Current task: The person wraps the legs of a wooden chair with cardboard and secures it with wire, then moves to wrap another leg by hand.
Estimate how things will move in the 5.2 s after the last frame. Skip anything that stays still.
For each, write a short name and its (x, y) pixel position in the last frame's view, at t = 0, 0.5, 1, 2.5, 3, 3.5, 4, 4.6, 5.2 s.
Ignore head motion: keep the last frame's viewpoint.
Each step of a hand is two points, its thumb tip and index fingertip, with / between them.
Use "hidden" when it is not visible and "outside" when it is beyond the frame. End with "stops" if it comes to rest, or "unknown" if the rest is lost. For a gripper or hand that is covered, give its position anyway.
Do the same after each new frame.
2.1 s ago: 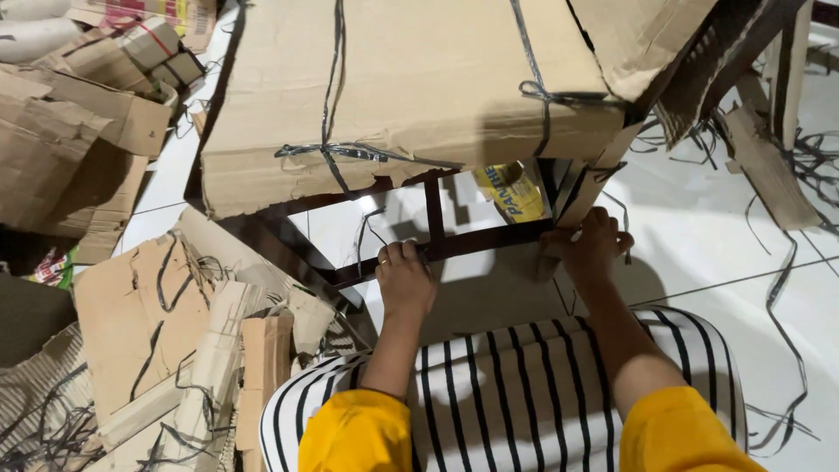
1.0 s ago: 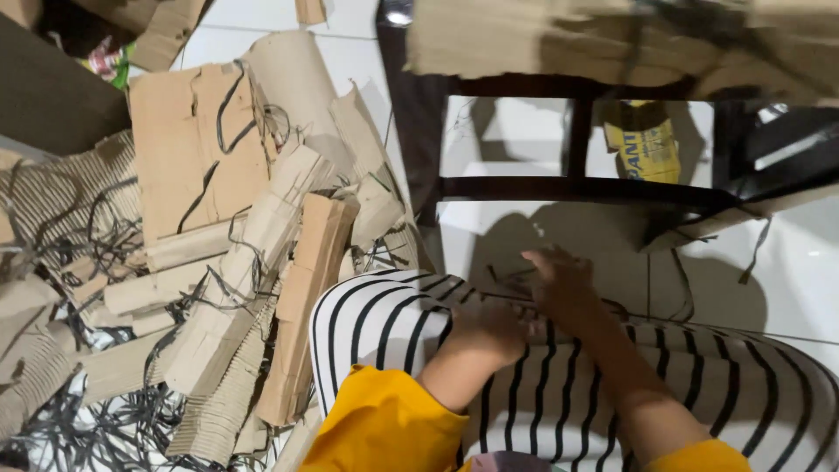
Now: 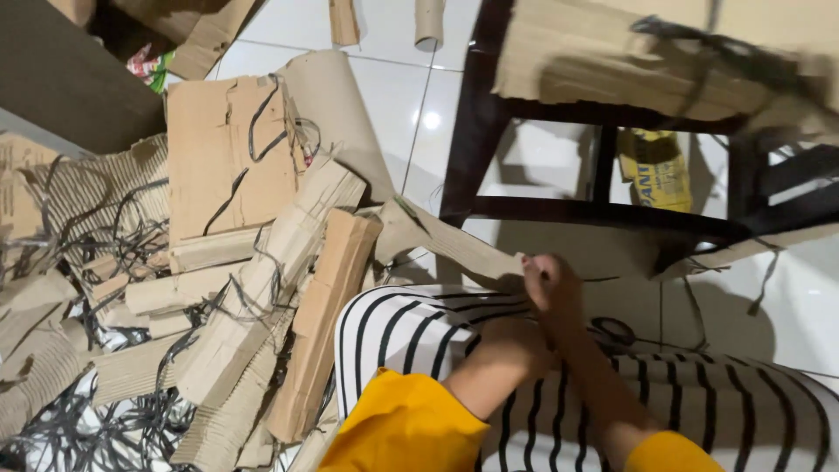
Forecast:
torn corrugated cardboard piece: (452, 245) (536, 277) (657, 401) (483, 180) stops
short black tie string: (541, 281) (541, 281) (541, 281) (541, 281) (541, 281) (541, 278) (526, 278) (528, 262) (518, 257)
left hand: (532, 344)/(519, 348) (572, 341)/(558, 348) (554, 390)/(496, 361) (454, 214)/(418, 186) (476, 319)/(471, 303) (516, 382)/(490, 387) (525, 355)/(513, 366) (497, 251)/(499, 253) (505, 244)/(509, 243)
right hand: (529, 262)/(532, 271) (654, 254)/(653, 252) (705, 285)/(696, 277) (502, 232)/(524, 206) (583, 289)/(588, 280) (549, 291)/(553, 289) (527, 272)/(528, 267) (521, 309)/(531, 294) (529, 275)/(523, 275)

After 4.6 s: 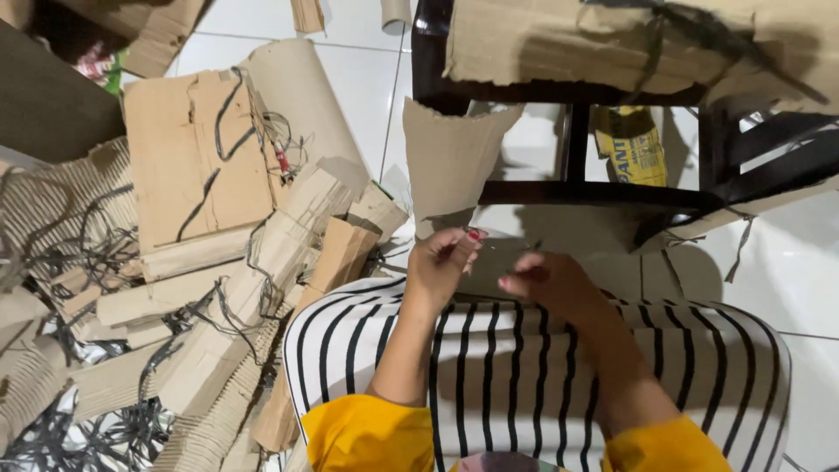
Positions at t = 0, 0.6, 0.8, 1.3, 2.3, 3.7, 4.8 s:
short black tie string: (505, 246) (492, 243) (504, 232) (524, 209) (493, 189) (396, 167) (450, 220)
left hand: (474, 237)/(477, 240) (480, 231)/(484, 229) (446, 219)/(450, 227) (411, 207)/(423, 208) (357, 173)/(355, 166) (307, 185)/(306, 168) (440, 237)/(452, 240)
right hand: (502, 293)/(512, 278) (507, 260)/(501, 260) (558, 251)/(547, 249) (631, 218)/(616, 213) (501, 178)/(493, 189) (493, 196)/(493, 183) (467, 223)/(458, 209)

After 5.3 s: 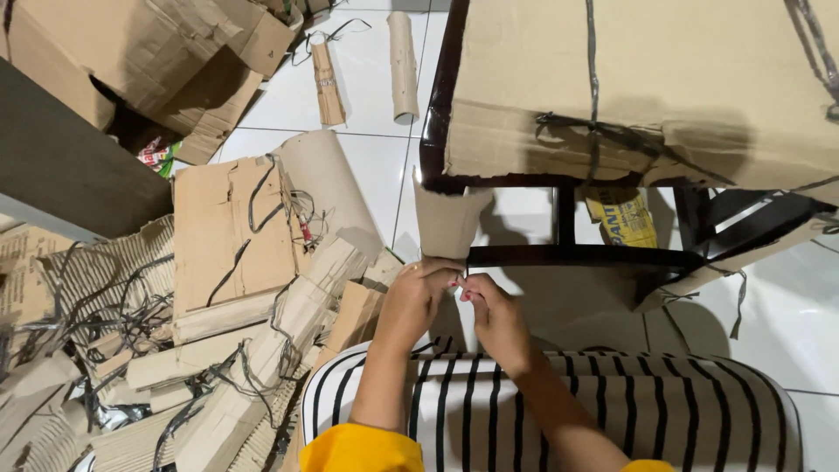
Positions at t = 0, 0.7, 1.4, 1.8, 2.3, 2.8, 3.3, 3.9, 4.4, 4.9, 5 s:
short black tie string: (460, 271) (450, 258) (442, 262) (441, 267) (442, 263) (444, 267) (452, 271) (444, 270) (444, 267) (438, 262) (439, 261)
left hand: (447, 284)/(460, 280) (447, 270)/(452, 273) (445, 273)/(445, 272) (420, 255)/(422, 256) (425, 249)/(423, 250) (430, 262)/(425, 264) (435, 260)/(430, 263) (441, 274)/(435, 280) (446, 265)/(442, 274) (448, 281)/(439, 270) (444, 283)/(439, 272)
right hand: (472, 293)/(462, 291) (459, 276)/(448, 260) (451, 273)/(455, 275) (460, 280)/(456, 280) (459, 277)/(452, 269) (467, 271)/(458, 270) (475, 284)/(465, 287) (459, 279)/(454, 270) (462, 271)/(457, 265) stops

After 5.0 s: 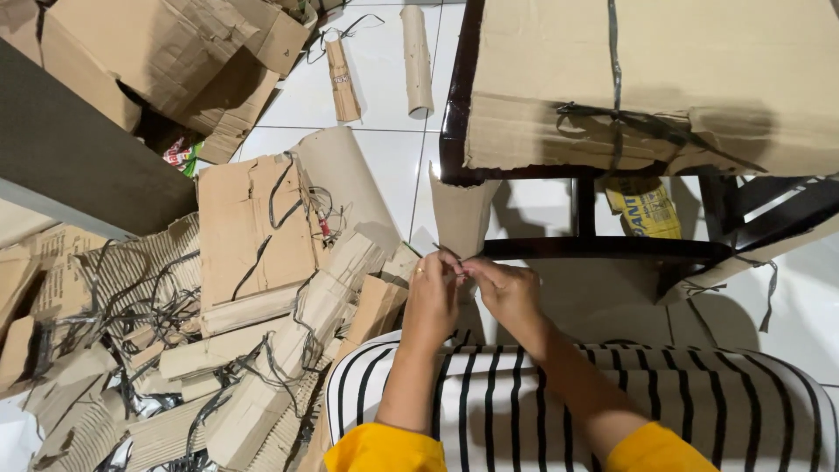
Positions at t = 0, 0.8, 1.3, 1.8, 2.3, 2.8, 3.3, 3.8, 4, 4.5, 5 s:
short black tie string: (455, 258) (465, 270) (466, 273) (465, 258) (462, 257) (482, 256) (478, 265) (471, 255) (469, 251) (468, 251) (467, 261)
left hand: (460, 280)/(454, 269) (467, 272)/(471, 275) (443, 274)/(449, 280) (460, 270)/(463, 278) (448, 269)/(451, 258) (472, 257)/(477, 262) (475, 258)/(474, 262) (467, 259)/(467, 267) (464, 254)/(460, 268) (459, 252)/(455, 267) (477, 274)/(463, 260)
right hand: (474, 267)/(466, 264) (482, 273)/(473, 274) (487, 272)/(490, 272) (484, 231)/(492, 233) (480, 236)/(483, 236) (484, 232)/(490, 234) (473, 276)/(472, 267) (475, 260)/(468, 257) (483, 255)/(474, 258) (484, 260)/(467, 259) (487, 260)/(478, 264)

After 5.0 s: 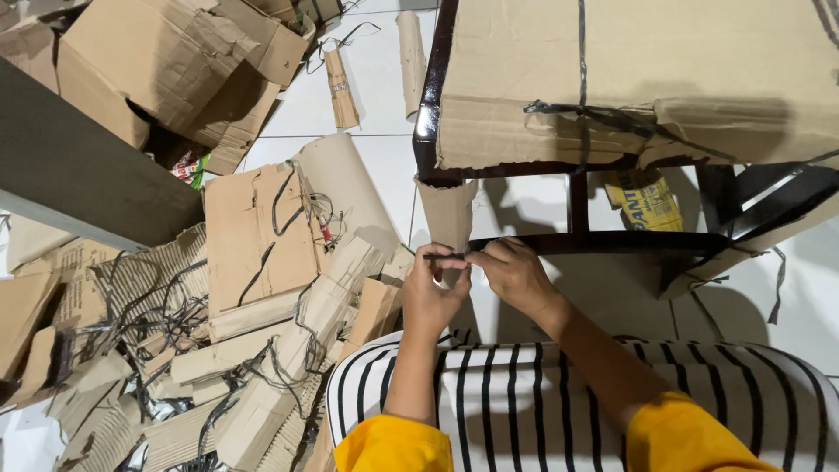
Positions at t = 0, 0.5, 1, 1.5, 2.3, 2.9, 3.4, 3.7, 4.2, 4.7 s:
dark wooden chair covered in cardboard: (616, 125) (616, 125) (616, 125) (616, 125) (613, 128) (627, 147) (589, 176) stops
torn corrugated cardboard piece: (447, 219) (447, 219) (447, 219) (447, 219) (445, 225) (472, 233) (478, 245) stops
short black tie string: (450, 256) (450, 255) (450, 255) (455, 255) (461, 273) stops
left hand: (469, 270)/(453, 257) (466, 272)/(463, 270) (463, 266)/(468, 264) (461, 280)/(455, 275) (458, 258)/(434, 225) (479, 271)/(446, 242) (508, 382)/(489, 366) (501, 384)/(490, 384) (496, 385)/(492, 385) (460, 363)/(454, 356)
right hand: (479, 256)/(470, 260) (472, 261)/(465, 258) (471, 264)/(468, 264) (474, 247)/(467, 245) (494, 265)/(491, 248) (534, 261)/(524, 244) (472, 353)/(468, 338) (448, 327)/(433, 316) (432, 335)/(428, 322) (440, 342)/(435, 331)

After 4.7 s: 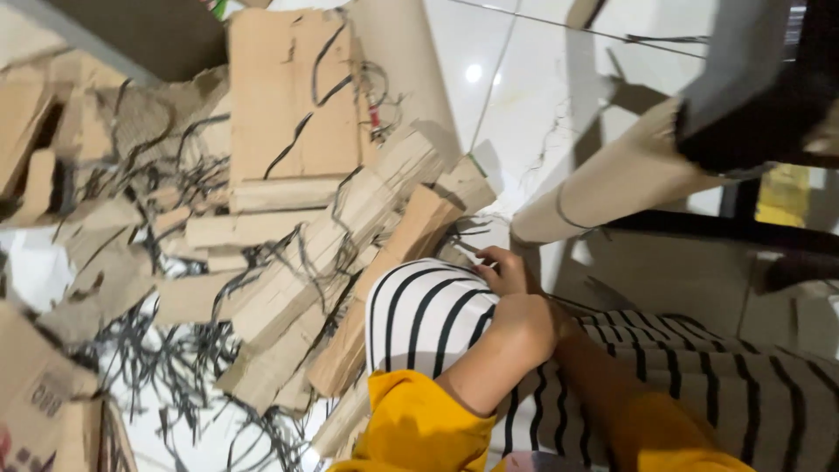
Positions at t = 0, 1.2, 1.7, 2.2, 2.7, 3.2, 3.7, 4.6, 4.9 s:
bunch of black tie strings: hidden (274, 449) (274, 449) (282, 416) (387, 407) (438, 340) (405, 319) (443, 315) (447, 308)
curved black string strand: hidden hidden hidden hidden hidden hidden (564, 252) (618, 283) (619, 250)
left hand: (499, 294)/(493, 285) (315, 471)/(296, 454) (294, 414)/(236, 421) (318, 442)/(316, 428) (492, 369)/(498, 344) (599, 286)/(582, 282) (549, 249)/(538, 255) (607, 285)/(611, 285) (620, 295)/(623, 296)

